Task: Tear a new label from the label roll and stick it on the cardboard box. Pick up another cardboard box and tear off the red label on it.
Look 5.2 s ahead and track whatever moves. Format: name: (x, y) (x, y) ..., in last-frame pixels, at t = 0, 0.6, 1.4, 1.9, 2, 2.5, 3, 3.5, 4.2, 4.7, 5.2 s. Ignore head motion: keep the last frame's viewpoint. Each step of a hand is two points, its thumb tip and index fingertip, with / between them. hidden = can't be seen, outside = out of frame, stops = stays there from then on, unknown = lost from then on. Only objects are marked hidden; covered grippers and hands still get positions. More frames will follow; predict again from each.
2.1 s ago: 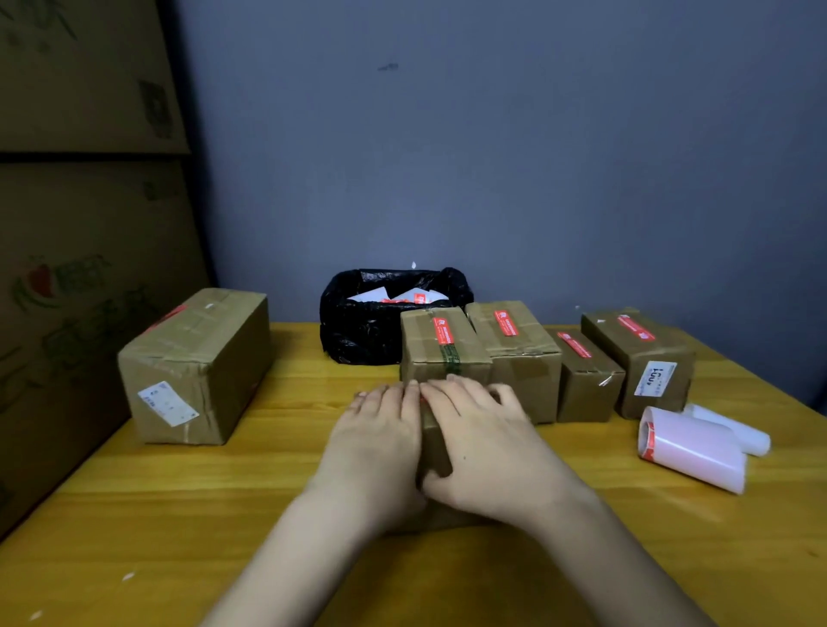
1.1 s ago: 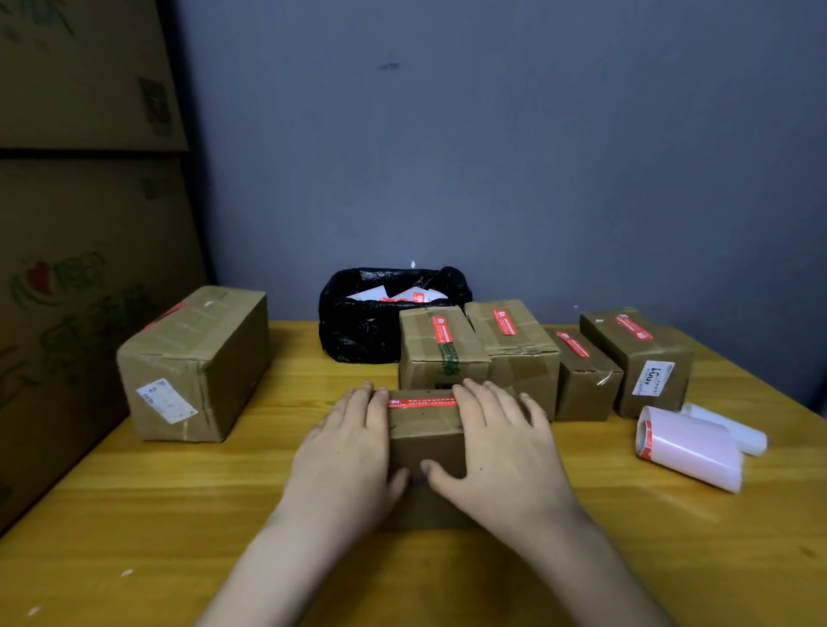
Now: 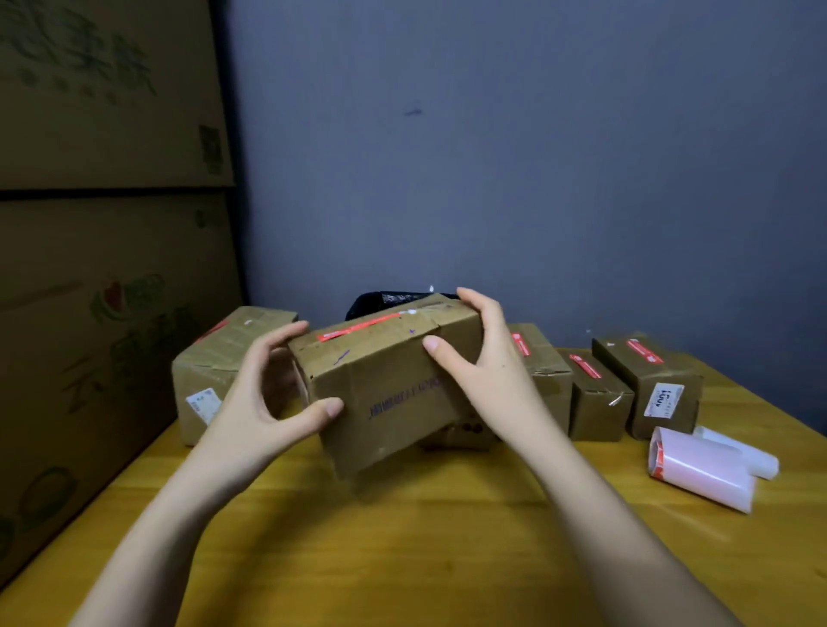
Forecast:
small cardboard box with 3002 sticker: (390, 381) (359, 343) (381, 375) (382, 376) (381, 377) (391, 400) stops
large cardboard box with white shipping label: (222, 362) (222, 362) (222, 362) (222, 362) (222, 362) (222, 362) (230, 358) (228, 327) (439, 310) (450, 268) (442, 258)
smooth red label: (215, 327) (215, 327) (215, 327) (215, 327) (215, 327) (215, 327) (207, 327) (198, 294) (458, 293) (455, 282) (442, 273)
left hand: (350, 404)/(316, 318) (386, 378)/(315, 340) (390, 399)/(353, 369) (397, 405)/(344, 351) (382, 405)/(337, 350) (262, 370)/(183, 335) (263, 379)/(185, 343) (252, 372)/(185, 327) (400, 372)/(405, 327) (408, 321)/(355, 245) (384, 252)/(369, 242)
right hand: (426, 337)/(455, 286) (396, 346)/(385, 321) (386, 388)/(402, 383) (390, 406)/(404, 368) (388, 400)/(399, 358) (301, 381)/(295, 345) (269, 387)/(259, 348) (249, 354)/(269, 314) (524, 261)/(515, 270) (520, 260)/(511, 264) (499, 258)/(529, 240)

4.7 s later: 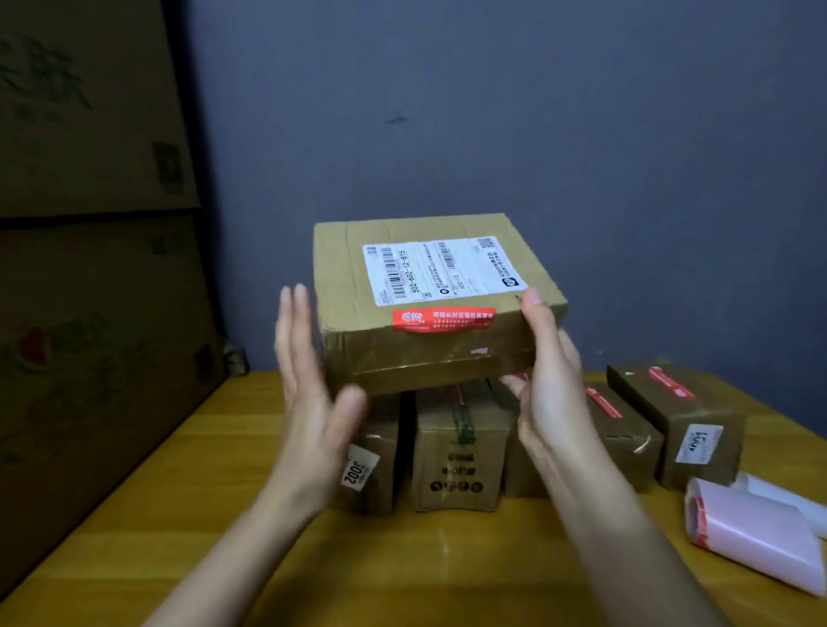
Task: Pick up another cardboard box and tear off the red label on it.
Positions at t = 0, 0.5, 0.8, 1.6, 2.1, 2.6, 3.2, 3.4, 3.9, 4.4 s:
large cardboard box with white shipping label: (433, 305) (423, 295) (415, 304) (427, 313) (419, 307) (429, 312) (429, 311) (415, 306) (410, 292) (406, 291)
smooth red label: (443, 318) (427, 308) (423, 311) (430, 313) (430, 312) (433, 308) (436, 306) (437, 310) (442, 314) (444, 313)
left hand: (372, 389)/(308, 283) (351, 287)/(338, 271) (345, 293)/(347, 278) (357, 296)/(360, 286) (357, 297)/(338, 279) (359, 297)/(365, 289) (363, 301)/(359, 291) (363, 295)/(331, 280) (371, 310)/(318, 275) (370, 313)/(316, 274)
right hand: (522, 292)/(512, 293) (495, 289)/(533, 263) (472, 309)/(469, 293) (474, 309)/(478, 305) (472, 312)/(474, 310) (467, 311)/(488, 285) (476, 305)/(482, 308) (471, 308)/(474, 315) (475, 300)/(483, 317) (459, 309)/(482, 310)

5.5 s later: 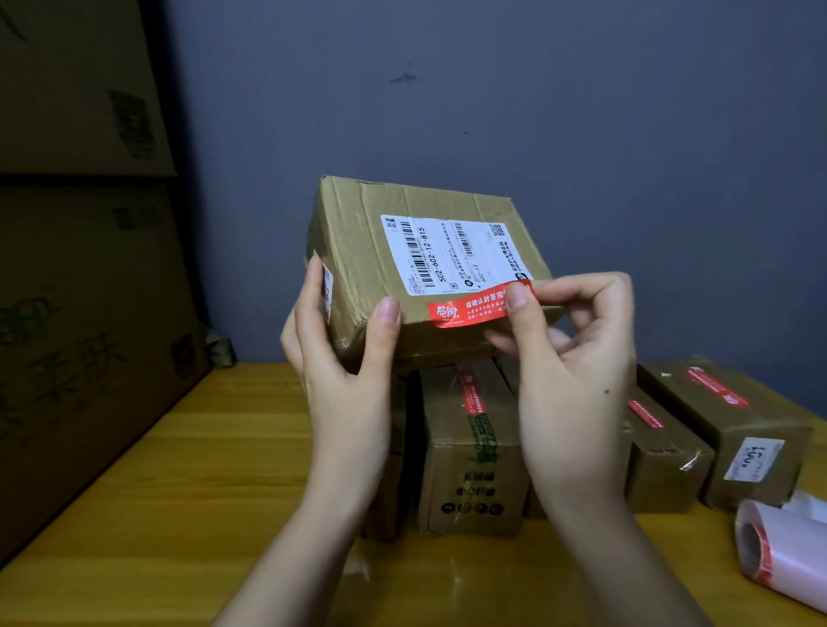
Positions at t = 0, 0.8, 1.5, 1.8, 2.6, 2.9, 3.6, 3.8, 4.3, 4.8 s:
large cardboard box with white shipping label: (424, 275) (419, 272) (432, 285) (473, 308) (628, 598) (562, 615) (545, 615) stops
smooth red label: (478, 305) (483, 305) (494, 302) (539, 305) (723, 423) (615, 457) (590, 453) (595, 447) (555, 478) (537, 494)
left hand: (388, 308)/(314, 254) (402, 310)/(319, 252) (365, 277)/(317, 251) (345, 276)/(360, 265) (461, 434)/(455, 378) (440, 477)/(442, 441) (564, 432)/(524, 457) (577, 427)/(544, 434) (509, 433)/(488, 467) (485, 437)/(469, 473)
right hand: (519, 286)/(539, 298) (528, 282)/(546, 297) (539, 274)/(562, 281) (586, 275)/(625, 277) (708, 380)/(749, 398) (615, 417)/(646, 429) (607, 405)/(613, 395) (615, 404)/(620, 404) (584, 438)/(588, 453) (563, 447)/(569, 470)

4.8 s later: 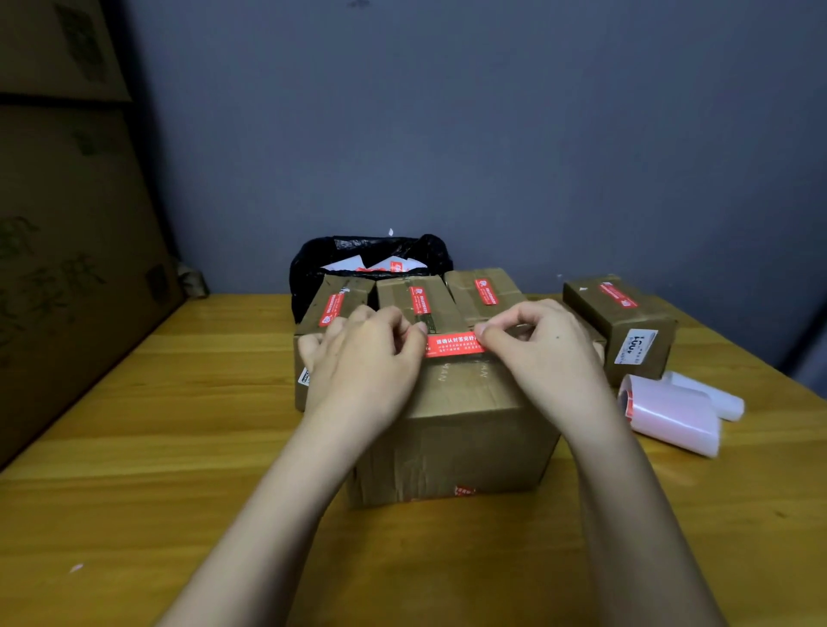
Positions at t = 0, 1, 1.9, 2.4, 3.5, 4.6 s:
smooth red label: (451, 344) (449, 362) (449, 364) (449, 364) (449, 364) (459, 354)
crumpled red label: (464, 491) (464, 491) (464, 491) (464, 491) (464, 491) (456, 520)
left hand: (418, 313)/(407, 341) (426, 331)/(400, 319) (421, 348)/(421, 281) (452, 404)/(438, 311) (457, 406)/(412, 308) (426, 411)/(393, 319)
right hand: (475, 319)/(479, 334) (470, 334)/(479, 342) (488, 334)/(467, 296) (435, 412)/(447, 315) (445, 416)/(474, 318) (462, 417)/(504, 336)

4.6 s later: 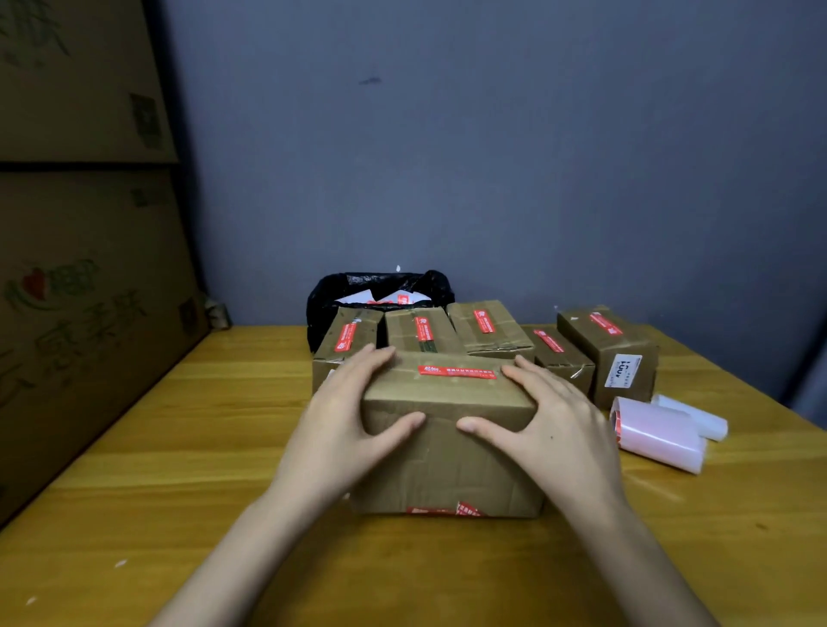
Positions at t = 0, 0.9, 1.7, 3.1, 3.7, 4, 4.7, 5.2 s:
large cardboard box with white shipping label: (447, 432) (409, 320) (392, 267) (386, 275) (385, 286) (380, 283) (387, 274) (372, 261)
crumpled red label: (454, 511) (408, 346) (397, 240) (396, 252) (395, 257) (393, 256) (404, 267) (396, 255)
left hand: (428, 418)/(400, 342) (326, 292)/(334, 272) (335, 244)/(322, 211) (333, 247)/(328, 225) (333, 247)/(335, 229) (341, 244)/(329, 227) (346, 257)/(336, 228) (337, 257)/(316, 221)
right hand: (458, 423)/(496, 357) (483, 293)/(495, 259) (458, 228)/(469, 215) (416, 265)/(434, 254) (432, 258)/(442, 266) (421, 269)/(436, 265) (444, 262)/(448, 262) (445, 259)/(442, 248)

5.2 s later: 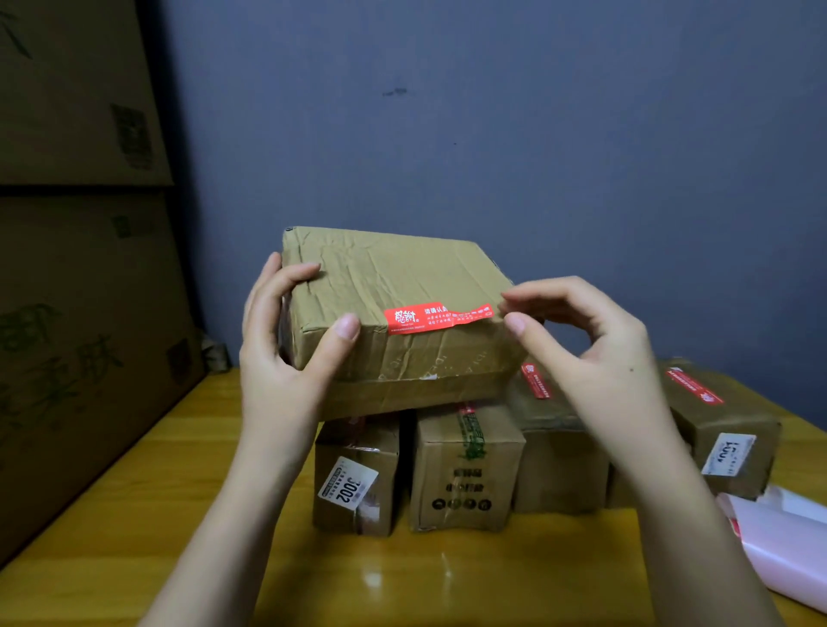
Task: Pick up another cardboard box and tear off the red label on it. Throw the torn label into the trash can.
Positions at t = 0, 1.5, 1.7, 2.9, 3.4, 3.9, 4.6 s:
large cardboard box with white shipping label: (401, 323) (410, 337) (418, 341) (496, 385) (561, 601) outside outside
crumpled red label: (438, 317) (467, 310) (475, 308) (591, 265) (661, 352) (548, 438) (501, 395)
left hand: (349, 319)/(322, 264) (390, 332)/(352, 285) (395, 331)/(358, 286) unknown
right hand: (505, 317)/(501, 301) (453, 317)/(496, 279) (460, 320)/(507, 281) (593, 285)/(635, 224) (709, 337)/(680, 328) (585, 425)/(556, 416) (542, 369)/(511, 352)

